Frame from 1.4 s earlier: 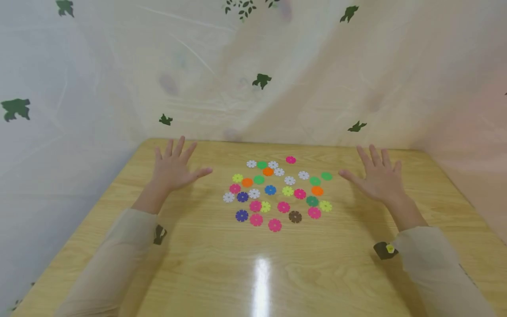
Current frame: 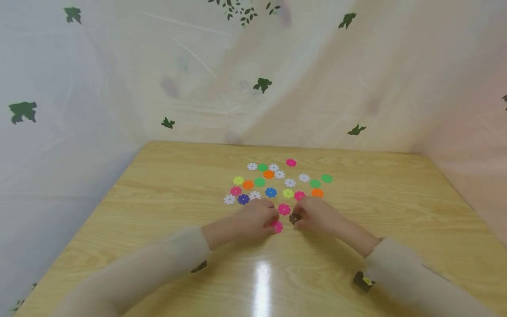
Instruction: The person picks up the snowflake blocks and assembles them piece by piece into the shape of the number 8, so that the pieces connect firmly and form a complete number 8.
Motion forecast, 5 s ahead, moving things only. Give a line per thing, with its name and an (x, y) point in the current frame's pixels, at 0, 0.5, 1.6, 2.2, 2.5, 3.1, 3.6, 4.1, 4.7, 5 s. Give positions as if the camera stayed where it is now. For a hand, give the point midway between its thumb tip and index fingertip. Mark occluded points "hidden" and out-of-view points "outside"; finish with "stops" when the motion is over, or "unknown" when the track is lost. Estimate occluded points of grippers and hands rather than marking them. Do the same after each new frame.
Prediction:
pink snowflake block: (276, 227) (279, 230) (275, 209) (275, 208) (275, 210) (275, 211) (278, 218) (268, 217) (262, 215) (263, 218)
brown snowflake block: (295, 218) (293, 222) (283, 206) (283, 204) (283, 205) (285, 206) (284, 210) (274, 207) (268, 206) (268, 207)
left hand: (276, 227) (278, 227) (275, 207) (274, 206) (274, 208) (275, 211) (277, 212) (270, 211) (264, 210) (264, 212)
right hand: (295, 222) (296, 220) (285, 204) (285, 204) (285, 205) (288, 205) (288, 207) (287, 202) (285, 212) (285, 210)

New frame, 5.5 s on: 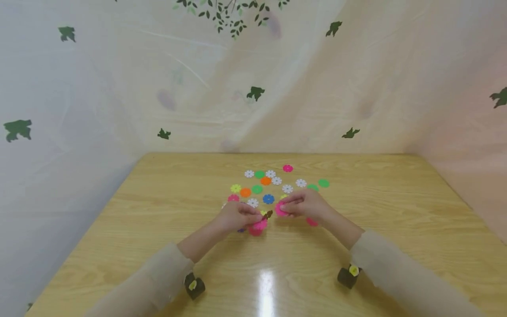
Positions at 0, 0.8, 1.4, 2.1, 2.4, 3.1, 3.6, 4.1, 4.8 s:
pink snowflake block: (261, 224) (262, 226) (263, 225) (264, 222) (264, 222) (264, 241) (258, 240) stops
brown snowflake block: (268, 215) (269, 219) (272, 219) (272, 216) (271, 213) (267, 230) (260, 229) stops
pink snowflake block: (281, 209) (279, 214) (280, 216) (281, 213) (279, 209) (274, 220) (264, 220) stops
right hand: (282, 207) (278, 211) (279, 214) (280, 211) (281, 206) (273, 216) (295, 205) (313, 220) (312, 223)

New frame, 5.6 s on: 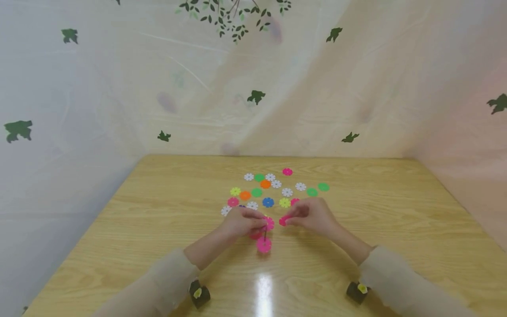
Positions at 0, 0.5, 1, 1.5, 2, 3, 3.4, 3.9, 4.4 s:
pink snowflake block: (264, 246) (266, 248) (265, 247) (274, 252) (265, 248) (265, 250) (262, 248) (262, 250) (263, 252)
pink snowflake block: (284, 220) (280, 219) (279, 220) (278, 220) (269, 216) (270, 219) (269, 219) (272, 221) (274, 224)
teal green snowflake block: (305, 212) (305, 212) (305, 212) (305, 212) (305, 212) (298, 229) (287, 219) (284, 215) (283, 216)
right hand: (288, 221) (283, 221) (280, 220) (281, 216) (306, 207) (298, 224) (288, 215) (285, 212) (283, 214)

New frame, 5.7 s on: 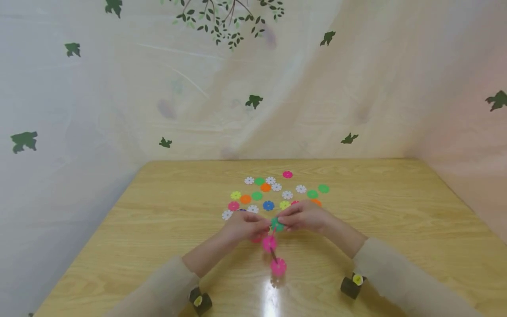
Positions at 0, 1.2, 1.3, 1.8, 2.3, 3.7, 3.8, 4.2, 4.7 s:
pink snowflake block: (279, 267) (275, 266) (275, 267) (273, 269) (274, 271) (277, 250) (276, 250) (270, 254) (269, 255)
brown snowflake block: (274, 255) (268, 256) (268, 257) (267, 259) (268, 259) (272, 240) (271, 239) (266, 243) (262, 245)
pink snowflake block: (269, 244) (262, 246) (262, 247) (261, 248) (262, 249) (267, 230) (266, 229) (262, 233) (256, 236)
pink snowflake block: (271, 232) (263, 235) (262, 236) (264, 237) (265, 238) (268, 220) (267, 219) (265, 223) (257, 226)
teal green snowflake block: (277, 225) (266, 225) (267, 226) (268, 227) (269, 228) (273, 212) (272, 211) (270, 215) (261, 216)
yellow snowflake block: hidden (323, 218) (323, 218) (311, 225) (292, 225) (282, 206) (279, 206) (276, 210) (267, 210)
left hand: (272, 224) (266, 225) (266, 226) (267, 228) (269, 229) (272, 210) (271, 210) (270, 214) (260, 217)
right hand: (279, 221) (324, 217) (324, 219) (312, 223) (295, 222) (284, 207) (284, 207) (280, 210) (273, 208)

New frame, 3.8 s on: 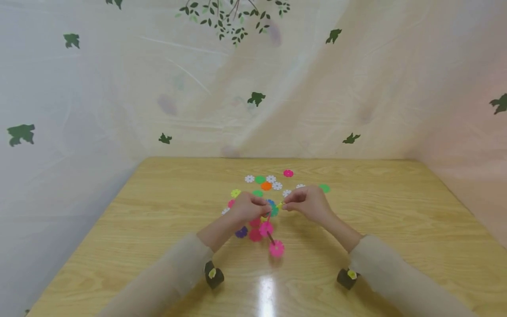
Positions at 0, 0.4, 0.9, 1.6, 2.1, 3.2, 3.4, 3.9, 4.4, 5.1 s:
pink snowflake block: (276, 249) (270, 253) (269, 254) (249, 255) (249, 260) (254, 262) (253, 259) (266, 256) (287, 269) (289, 276)
brown snowflake block: (271, 239) (266, 242) (263, 244) (244, 247) (243, 249) (251, 251) (249, 248) (261, 246) (278, 260) (278, 269)
pink snowflake block: (266, 228) (262, 232) (256, 234) (238, 237) (238, 239) (247, 239) (246, 237) (255, 235) (270, 252) (268, 266)
pink snowflake block: (268, 218) (265, 222) (258, 225) (239, 226) (241, 229) (251, 229) (250, 226) (258, 224) (268, 241) (263, 254)
teal green snowflake block: (273, 210) (271, 214) (262, 215) (244, 218) (246, 221) (256, 221) (257, 219) (262, 215) (268, 230) (259, 243)
yellow snowflake block: (280, 205) (277, 209) (268, 209) (250, 212) (254, 216) (264, 215) (264, 213) (269, 210) (272, 222) (263, 234)
yellow snowflake block: (265, 220) (265, 220) (265, 220) (265, 220) (272, 223) (273, 212) (273, 211) (277, 208) (278, 214) (268, 224)
left hand: (272, 209) (270, 213) (260, 216) (242, 216) (246, 219) (255, 219) (257, 218) (260, 216) (265, 227) (266, 220)
right hand: (285, 206) (281, 209) (274, 207) (263, 223) (274, 222) (276, 210) (276, 210) (279, 206) (281, 212) (271, 220)

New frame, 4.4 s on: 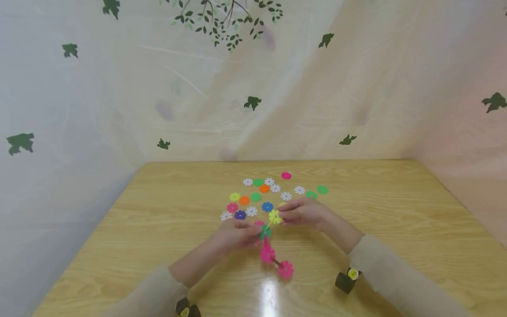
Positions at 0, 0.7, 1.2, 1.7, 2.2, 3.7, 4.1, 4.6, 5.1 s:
pink snowflake block: (285, 270) (288, 277) (277, 272) (264, 264) (261, 262) (264, 264) (266, 265) (270, 268) (273, 269)
brown snowflake block: (276, 262) (276, 271) (266, 267) (252, 260) (250, 259) (253, 261) (256, 261) (259, 264) (262, 265)
pink snowflake block: (268, 254) (266, 268) (256, 265) (242, 258) (240, 257) (242, 259) (245, 260) (249, 261) (252, 263)
pink snowflake block: (266, 243) (261, 256) (251, 253) (236, 247) (234, 247) (236, 249) (238, 250) (242, 251) (246, 253)
teal green snowflake block: (265, 232) (257, 246) (245, 243) (231, 238) (229, 237) (231, 240) (234, 240) (238, 241) (241, 242)
yellow snowflake block: (269, 225) (261, 236) (248, 233) (234, 227) (232, 227) (234, 229) (236, 229) (240, 230) (243, 232)
yellow snowflake block: (275, 217) (265, 226) (252, 223) (238, 217) (236, 217) (238, 219) (241, 220) (245, 221) (247, 223)
left hand: (263, 230) (263, 223) (252, 222) (237, 217) (235, 217) (236, 218) (238, 219) (242, 220) (246, 222)
right hand: (279, 214) (269, 222) (267, 219) (263, 226) (259, 225) (262, 224) (266, 222) stops

